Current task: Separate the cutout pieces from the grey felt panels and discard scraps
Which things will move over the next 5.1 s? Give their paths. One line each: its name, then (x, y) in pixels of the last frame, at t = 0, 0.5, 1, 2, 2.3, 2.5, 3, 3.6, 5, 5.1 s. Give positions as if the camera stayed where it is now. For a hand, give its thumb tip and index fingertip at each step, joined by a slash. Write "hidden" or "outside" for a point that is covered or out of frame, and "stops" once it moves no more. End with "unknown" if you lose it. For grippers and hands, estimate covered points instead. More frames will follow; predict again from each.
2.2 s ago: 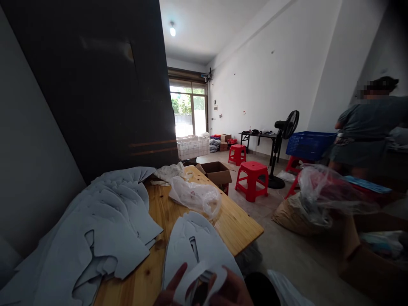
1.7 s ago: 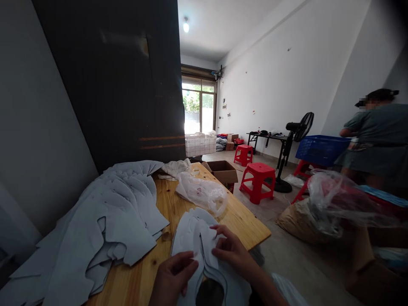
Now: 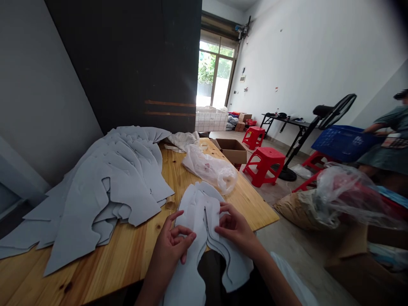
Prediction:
right hand: (215, 230)/(218, 214) (214, 229)/(215, 217) (214, 228)/(215, 219) (212, 227)/(215, 219) (212, 224)/(213, 216) (211, 222)/(212, 210) (209, 218)/(214, 220) (210, 219)/(214, 221) (209, 208)/(211, 209) (208, 207)/(211, 210)

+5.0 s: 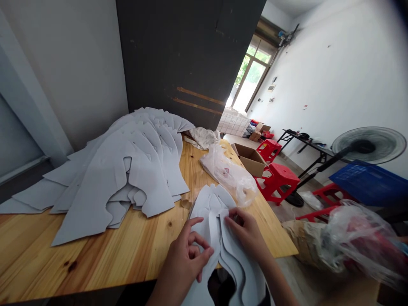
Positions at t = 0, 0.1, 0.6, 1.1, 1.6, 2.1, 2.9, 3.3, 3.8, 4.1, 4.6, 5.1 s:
U-shaped grey felt cutout: (217, 225) (216, 225) (215, 224) (213, 219) (216, 218) (224, 219) (208, 217) stops
left hand: (211, 245)/(202, 222) (211, 245)/(201, 222) (212, 245)/(201, 222) (212, 240)/(201, 221) (215, 239)/(202, 227) (226, 237)/(208, 231) (206, 234)/(191, 223) (200, 232)/(186, 223) (192, 232)/(185, 220) (191, 232)/(186, 221) (190, 234)/(189, 228) (192, 236)/(184, 238)
right hand: (226, 217)/(226, 218) (225, 216)/(226, 220) (224, 215)/(222, 210) (223, 208)/(220, 203) (216, 206)/(216, 207) (229, 204)/(226, 205) (209, 202)/(210, 205) (208, 202)/(208, 206) (208, 202)/(209, 207) (207, 204)/(208, 206) (206, 205)/(208, 206) (205, 204)/(205, 204)

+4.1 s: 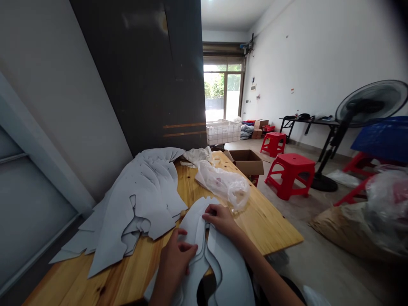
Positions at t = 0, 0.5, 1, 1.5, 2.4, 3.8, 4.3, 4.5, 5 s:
left hand: (192, 244)/(186, 236) (192, 246)/(189, 242) (194, 248)/(185, 251) (197, 245)/(203, 232) (198, 245)/(202, 236) (197, 241)/(192, 248) (199, 242)/(194, 245) (198, 243)/(194, 244) (199, 243)/(192, 238)

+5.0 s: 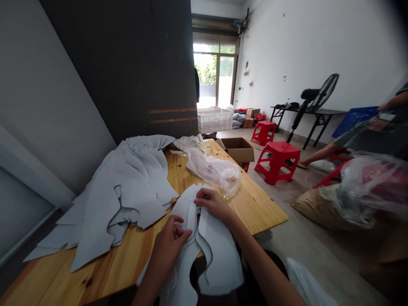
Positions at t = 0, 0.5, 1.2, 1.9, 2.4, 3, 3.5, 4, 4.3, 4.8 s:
U-shaped grey felt cutout: (195, 214) (195, 214) (196, 213) (195, 214) (195, 214) (196, 215) (193, 210) (199, 207) stops
left hand: (190, 229)/(183, 225) (189, 230)/(183, 231) (190, 230)/(185, 231) (192, 230)/(187, 230) (193, 230)/(195, 221) (183, 235)/(194, 215) (185, 223)/(178, 204) (190, 202)/(192, 206) (190, 202)/(194, 204) (193, 202)/(194, 204)
right hand: (194, 201)/(198, 202) (195, 201)/(198, 201) (195, 202)/(197, 202) (193, 203)/(196, 203) (193, 202)/(196, 203) (193, 204)/(193, 203) (198, 195)/(193, 188) (205, 198)/(207, 205) (205, 200)/(207, 206) (205, 202)/(208, 207)

